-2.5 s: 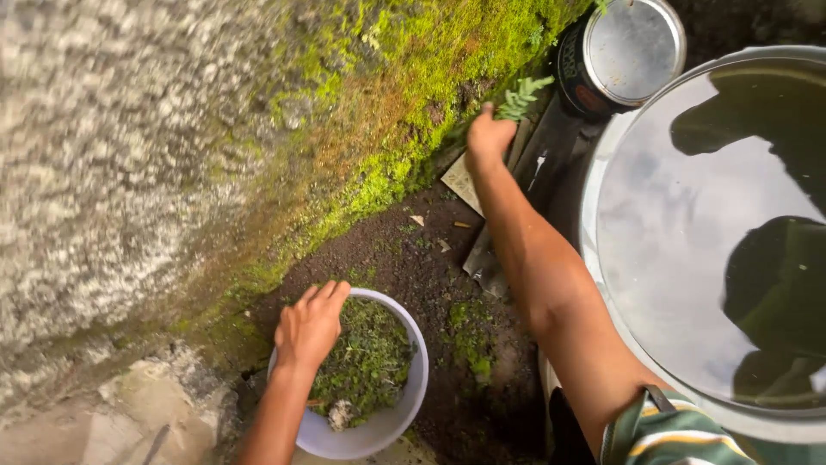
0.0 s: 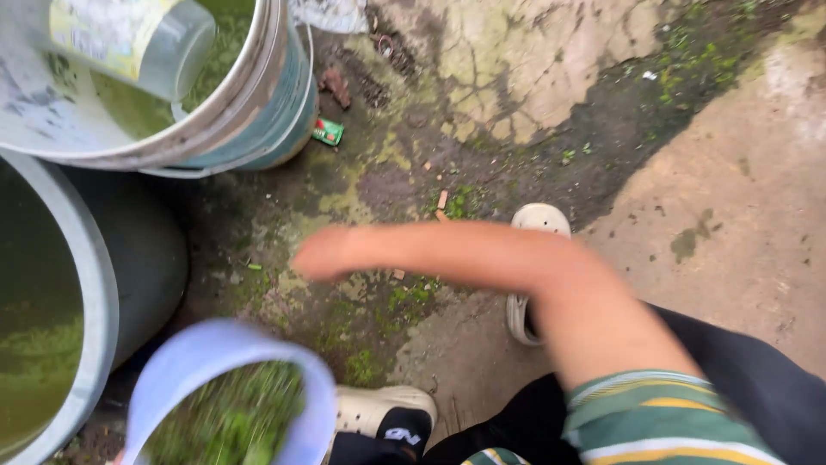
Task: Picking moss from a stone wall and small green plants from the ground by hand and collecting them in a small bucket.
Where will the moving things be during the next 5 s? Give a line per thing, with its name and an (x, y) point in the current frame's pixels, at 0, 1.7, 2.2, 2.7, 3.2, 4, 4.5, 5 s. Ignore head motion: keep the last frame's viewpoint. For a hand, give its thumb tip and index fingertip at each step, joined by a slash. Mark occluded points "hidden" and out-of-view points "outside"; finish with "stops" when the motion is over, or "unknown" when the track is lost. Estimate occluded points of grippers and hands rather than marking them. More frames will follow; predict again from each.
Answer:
small translucent lavender plastic bucket: hidden (308, 287) (308, 287) (308, 287) (363, 283) (366, 258) stops
clump of moss and small green plants: hidden (334, 271) (334, 271) (347, 272) (360, 274) (359, 256) stops
small green fern sprig: hidden (338, 257) (339, 256) (340, 256) (341, 255) (320, 265) (324, 265) (329, 266)
right hand: (325, 272)/(334, 273) (473, 290)/(471, 290) (459, 272)/(466, 268) (364, 293)/(366, 293) (579, 158)/(576, 155) (554, 162)/(554, 160) (544, 150)/(544, 149) (524, 147)/(524, 147)

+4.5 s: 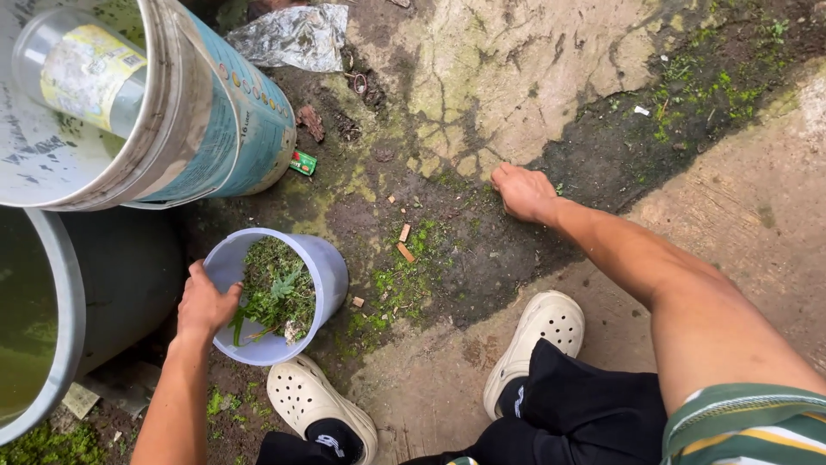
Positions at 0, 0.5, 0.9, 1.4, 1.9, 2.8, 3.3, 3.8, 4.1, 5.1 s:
small translucent lavender plastic bucket: (274, 294) (264, 294) (260, 296) (257, 295) (272, 293) (385, 184) (380, 181) (377, 183) (382, 184) (760, 27)
clump of moss and small green plants: (276, 289) (271, 289) (271, 290) (269, 290) (284, 287) (393, 186) (388, 184) (386, 185) (388, 185) (705, 44)
small green fern sprig: (285, 284) (286, 287) (288, 285) (290, 283) (307, 281) (395, 177) (383, 176) (383, 175) (380, 173) hidden
left hand: (236, 284)/(202, 265) (232, 287)/(197, 265) (231, 288)/(196, 265) (231, 288)/(196, 264) (222, 285)/(221, 268) (319, 192)/(311, 181) (310, 191)/(302, 184) (309, 192)/(300, 186) (316, 190)/(305, 185) (583, 83)/(558, 72)
right hand: (500, 191)/(502, 190) (476, 188)/(477, 187) (470, 189)/(473, 189) (466, 211)/(466, 210) (357, 239)/(357, 241) (555, 164)/(552, 160) (565, 196)/(568, 195) (543, 204)/(546, 203) (547, 200)/(553, 199) (703, 76)/(724, 51)

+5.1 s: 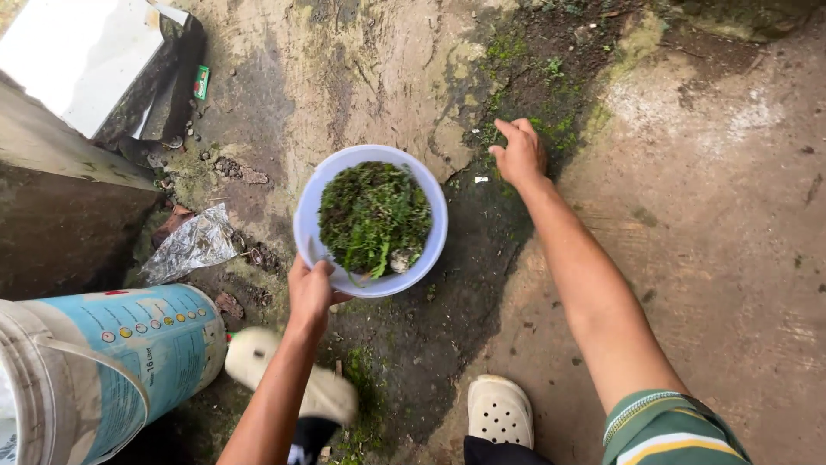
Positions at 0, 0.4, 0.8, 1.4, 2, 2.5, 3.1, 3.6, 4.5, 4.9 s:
small translucent lavender plastic bucket: (370, 221) (349, 178) (234, 93) hidden hidden hidden hidden hidden hidden hidden
clump of moss and small green plants: (374, 218) (357, 172) (227, 78) hidden hidden hidden hidden hidden hidden hidden
left hand: (328, 264)/(320, 250) (295, 191)/(298, 178) (131, 110)/(173, 103) unknown
right hand: (491, 152)/(495, 127) (494, 132)/(491, 133) (215, 65)/(192, 39) unknown

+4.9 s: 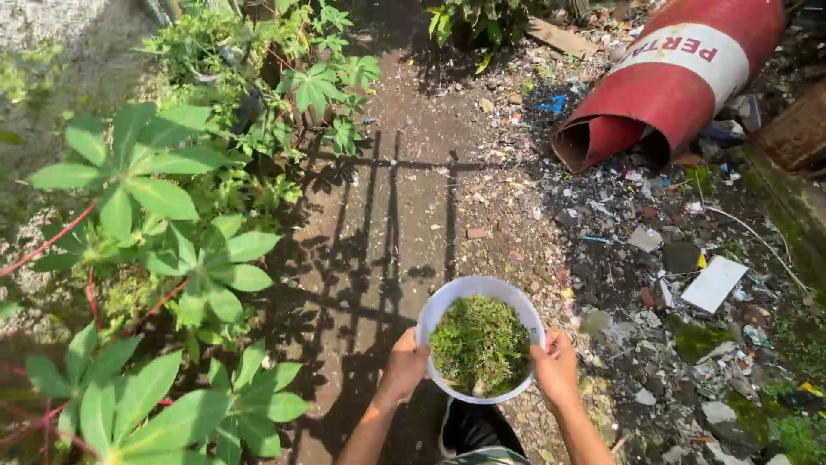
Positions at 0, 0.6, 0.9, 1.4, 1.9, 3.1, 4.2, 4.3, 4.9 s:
small translucent lavender plastic bucket: (480, 340) (421, 80) (409, 19) outside outside outside outside outside outside
clump of moss and small green plants: (480, 345) (421, 82) (408, 22) outside outside outside outside outside outside
left hand: (426, 346)/(433, 339) (391, 83)/(389, 81) (383, 21)/(383, 20) outside outside outside outside outside outside
right hand: (532, 353)/(536, 345) (454, 80)/(456, 75) (436, 20)/(439, 15) outside outside outside outside outside outside

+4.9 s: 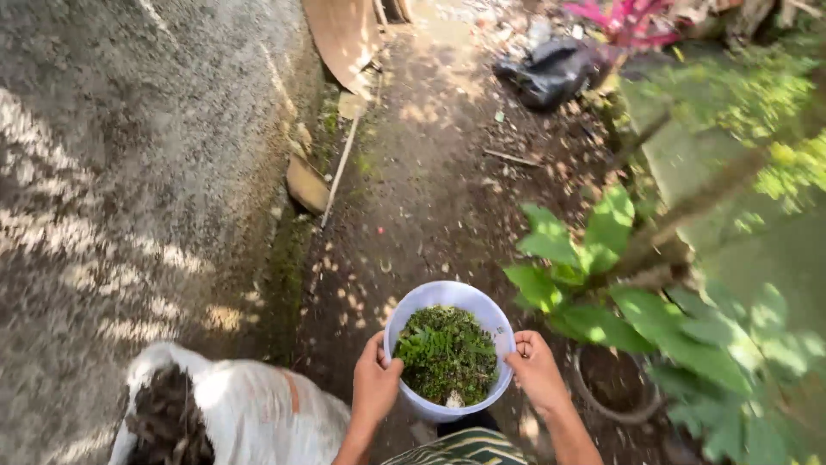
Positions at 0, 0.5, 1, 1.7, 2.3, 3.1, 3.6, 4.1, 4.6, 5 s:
small translucent lavender plastic bucket: (449, 350) (390, 104) outside outside outside outside outside outside outside outside
clump of moss and small green plants: (445, 355) (424, 204) (409, 125) (436, 17) outside outside outside stops
left hand: (396, 356)/(392, 329) (351, 114)/(350, 105) outside outside outside outside outside outside outside outside
right hand: (504, 354)/(504, 340) (431, 102)/(432, 97) outside outside outside outside outside outside outside outside

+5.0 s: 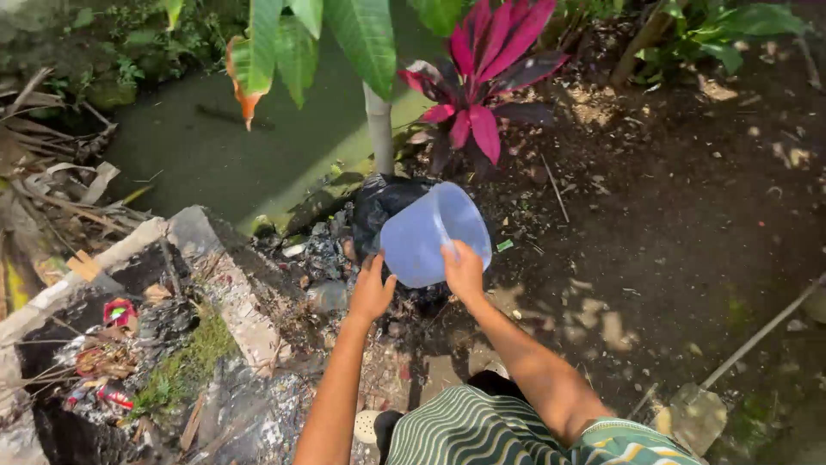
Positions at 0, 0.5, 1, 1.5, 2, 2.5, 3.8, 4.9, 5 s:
small translucent lavender plastic bucket: (435, 236) (711, 277) (816, 203) outside outside outside outside outside outside
left hand: (396, 276)/(384, 251) (685, 277)/(654, 251) (778, 211)/(749, 208) outside outside outside outside outside outside
right hand: (444, 250)/(443, 249) (674, 300)/(677, 295) (792, 214)/(784, 212) outside outside outside outside outside outside

